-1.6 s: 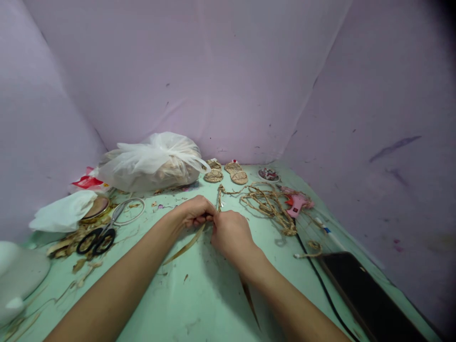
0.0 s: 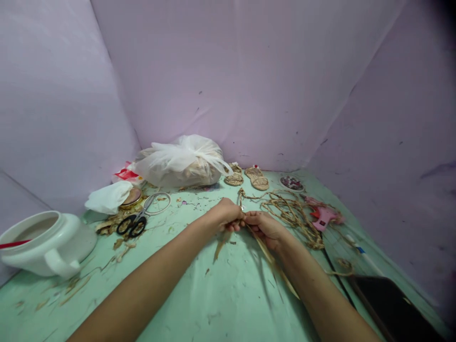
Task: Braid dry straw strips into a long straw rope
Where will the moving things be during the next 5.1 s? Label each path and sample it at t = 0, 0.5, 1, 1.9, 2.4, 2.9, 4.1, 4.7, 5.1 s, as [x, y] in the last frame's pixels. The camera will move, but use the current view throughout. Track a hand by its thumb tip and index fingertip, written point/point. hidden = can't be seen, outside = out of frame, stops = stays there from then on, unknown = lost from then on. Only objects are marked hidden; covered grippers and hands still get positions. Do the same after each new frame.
left hand: [241, 217]/[242, 222] [241, 224]/[238, 225] [240, 227]/[237, 225] [237, 226]/[235, 227] [238, 227]/[236, 227] [240, 224]/[241, 222] unknown
right hand: [242, 221]/[244, 224] [248, 227]/[246, 228] [244, 236]/[241, 237] [238, 221]/[243, 225] [242, 222]/[246, 223] [244, 225]/[245, 226] [244, 241]/[240, 235] [248, 221]/[247, 227] [241, 224]/[245, 229]

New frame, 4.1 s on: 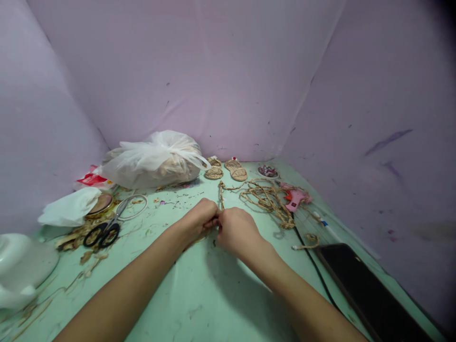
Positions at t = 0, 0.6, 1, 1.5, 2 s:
dry straw strips braid: [217, 222] [218, 220] [217, 221] [222, 225] [227, 229]
right hand: [223, 233]/[220, 228] [226, 213]/[226, 219] [220, 217]/[224, 221] unknown

